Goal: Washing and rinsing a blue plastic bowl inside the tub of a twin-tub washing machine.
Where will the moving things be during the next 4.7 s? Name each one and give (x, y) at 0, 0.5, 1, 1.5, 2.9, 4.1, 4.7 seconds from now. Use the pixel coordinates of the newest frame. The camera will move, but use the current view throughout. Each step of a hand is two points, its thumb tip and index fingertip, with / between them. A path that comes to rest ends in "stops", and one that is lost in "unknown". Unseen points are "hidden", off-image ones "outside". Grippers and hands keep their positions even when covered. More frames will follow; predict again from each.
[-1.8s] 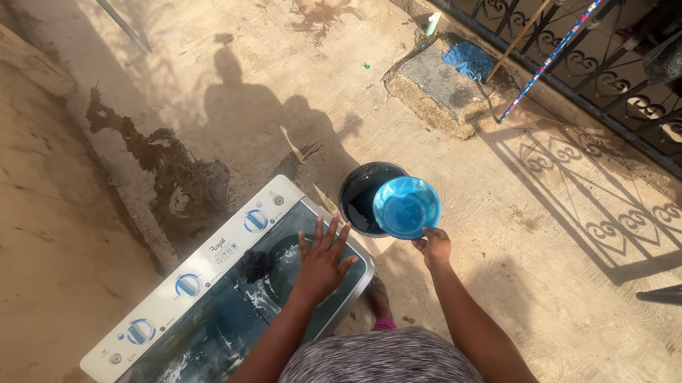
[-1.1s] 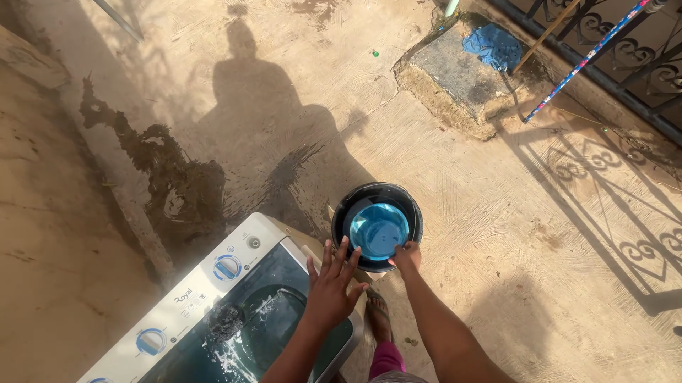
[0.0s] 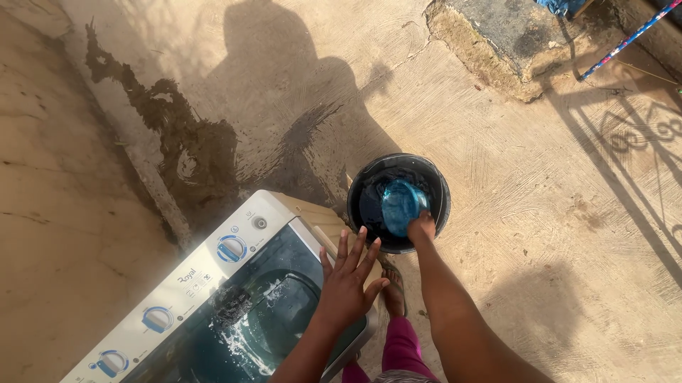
blue plastic bowl: (404, 207) (398, 210) (411, 233) (397, 264) outside outside outside
black mesh scrubbing sponge: (230, 303) (230, 303) (230, 303) (230, 303) (230, 303) (230, 303) (240, 322)
left hand: (387, 279)/(377, 241) (388, 286)/(378, 245) (368, 343)/(355, 295) outside/(290, 358) outside outside outside
right hand: (415, 217)/(423, 209) (413, 224)/(426, 223) (430, 252)/(430, 246) (429, 286)/(428, 275) outside outside (225, 364)/(206, 352)

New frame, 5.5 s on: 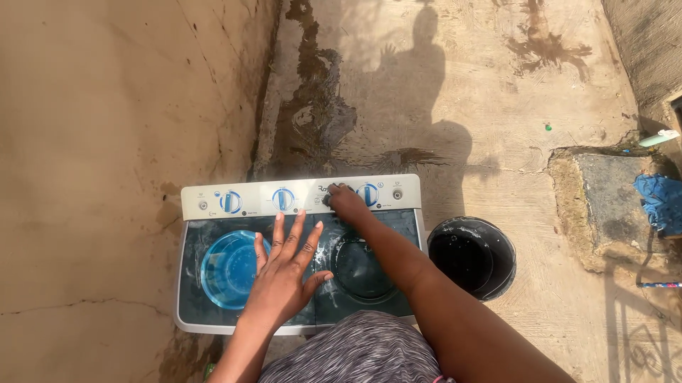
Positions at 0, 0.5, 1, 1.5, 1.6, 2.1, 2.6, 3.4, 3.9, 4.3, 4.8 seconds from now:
black mesh scrubbing sponge: (332, 197) (354, 177) (374, 175) (379, 198) (379, 199) (377, 179) (408, 184) (378, 199) (407, 196) (394, 176) (386, 198)
left hand: (331, 276)/(321, 226) (341, 278)/(330, 227) (346, 271)/(336, 224) (349, 271)/(342, 219) (352, 268)/(343, 219) (353, 263)/(348, 216) (354, 267)/(346, 220) (351, 269)/(344, 218) (348, 271)/(338, 223) (345, 274)/(333, 226) (346, 271)/(332, 224)
right hand: (334, 204)/(330, 203) (356, 182)/(354, 179) (380, 180)/(374, 174) (383, 208)/(377, 201) (385, 211)/(378, 204) (381, 179)/(383, 171) (411, 188)/(414, 179) (382, 206)/(379, 199) (412, 201)/(413, 192) (402, 179)/(397, 166) (392, 207)/(384, 200)

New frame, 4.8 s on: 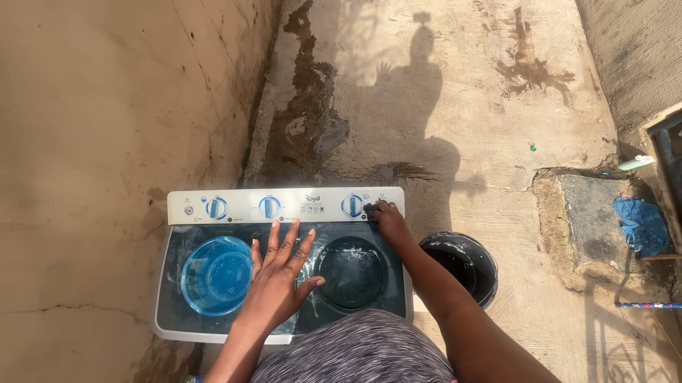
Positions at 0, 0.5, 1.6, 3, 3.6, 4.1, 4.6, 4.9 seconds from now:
black mesh scrubbing sponge: (373, 210) (370, 212) (386, 204) (376, 219) (382, 208) (380, 200) (384, 204) (386, 208)
right hand: (377, 219)/(369, 211) (375, 219)/(368, 213) (391, 205)/(385, 200) (381, 203)/(384, 201) (383, 211)/(378, 209) (386, 198)/(381, 199) (386, 204)/(384, 205) (387, 213)/(389, 215)

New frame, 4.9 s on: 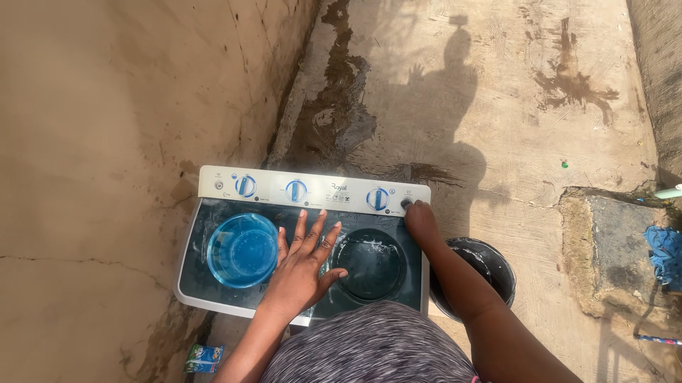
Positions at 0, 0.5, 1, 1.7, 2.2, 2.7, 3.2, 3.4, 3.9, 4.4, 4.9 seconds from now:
black mesh scrubbing sponge: (408, 205) (396, 196) (398, 184) (391, 214) (394, 196) (425, 189) (420, 208) (404, 207) (401, 204) (394, 187) (392, 189)
left hand: (345, 274)/(338, 226) (348, 274)/(342, 225) (349, 274)/(341, 227) (351, 262)/(341, 218) stops
right hand: (409, 210)/(410, 213) (397, 198)/(396, 196) (396, 180)/(399, 178) (390, 230)/(386, 219) (392, 200)/(388, 195) (423, 190)/(424, 182) (420, 213)/(419, 212) (406, 212)/(403, 212) (399, 211)/(399, 211) (392, 192)/(392, 194) (392, 195)/(393, 197)

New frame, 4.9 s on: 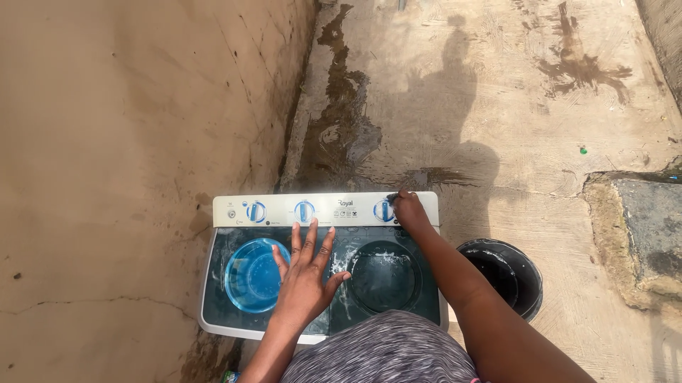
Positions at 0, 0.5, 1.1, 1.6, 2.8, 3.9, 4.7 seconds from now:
black mesh scrubbing sponge: (394, 199) (390, 221) (372, 218) (368, 197) (414, 195) (427, 214) (427, 195)
right hand: (395, 205)/(396, 207) (385, 232)/(383, 227) (362, 234)/(362, 234) (362, 206)/(363, 205) (414, 206)/(414, 199) (419, 220)/(427, 214) (422, 198)/(421, 185)

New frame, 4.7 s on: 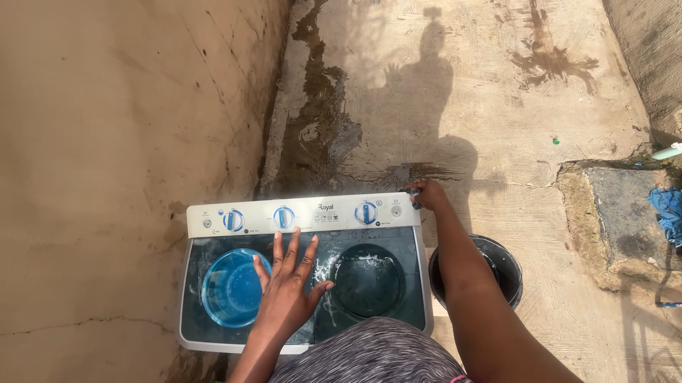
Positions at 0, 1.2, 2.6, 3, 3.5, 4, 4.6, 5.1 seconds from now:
black mesh scrubbing sponge: (413, 194) hidden (404, 185) (410, 192) (403, 219) (373, 224) (305, 270) (278, 277)
left hand: (331, 285)/(317, 238) (319, 281)/(302, 237) (320, 287)/(304, 241) (319, 290)/(304, 243) (312, 296)/(301, 247) (297, 304)/(288, 256) (280, 311)/(276, 262) (246, 316)/(244, 268)
right hand: (408, 197)/(407, 184) (357, 193)/(351, 189) (409, 192)/(399, 189) (408, 205)/(404, 194) (400, 226)/(397, 223) (371, 232)/(375, 229) (307, 281)/(303, 268) (270, 289)/(272, 278)

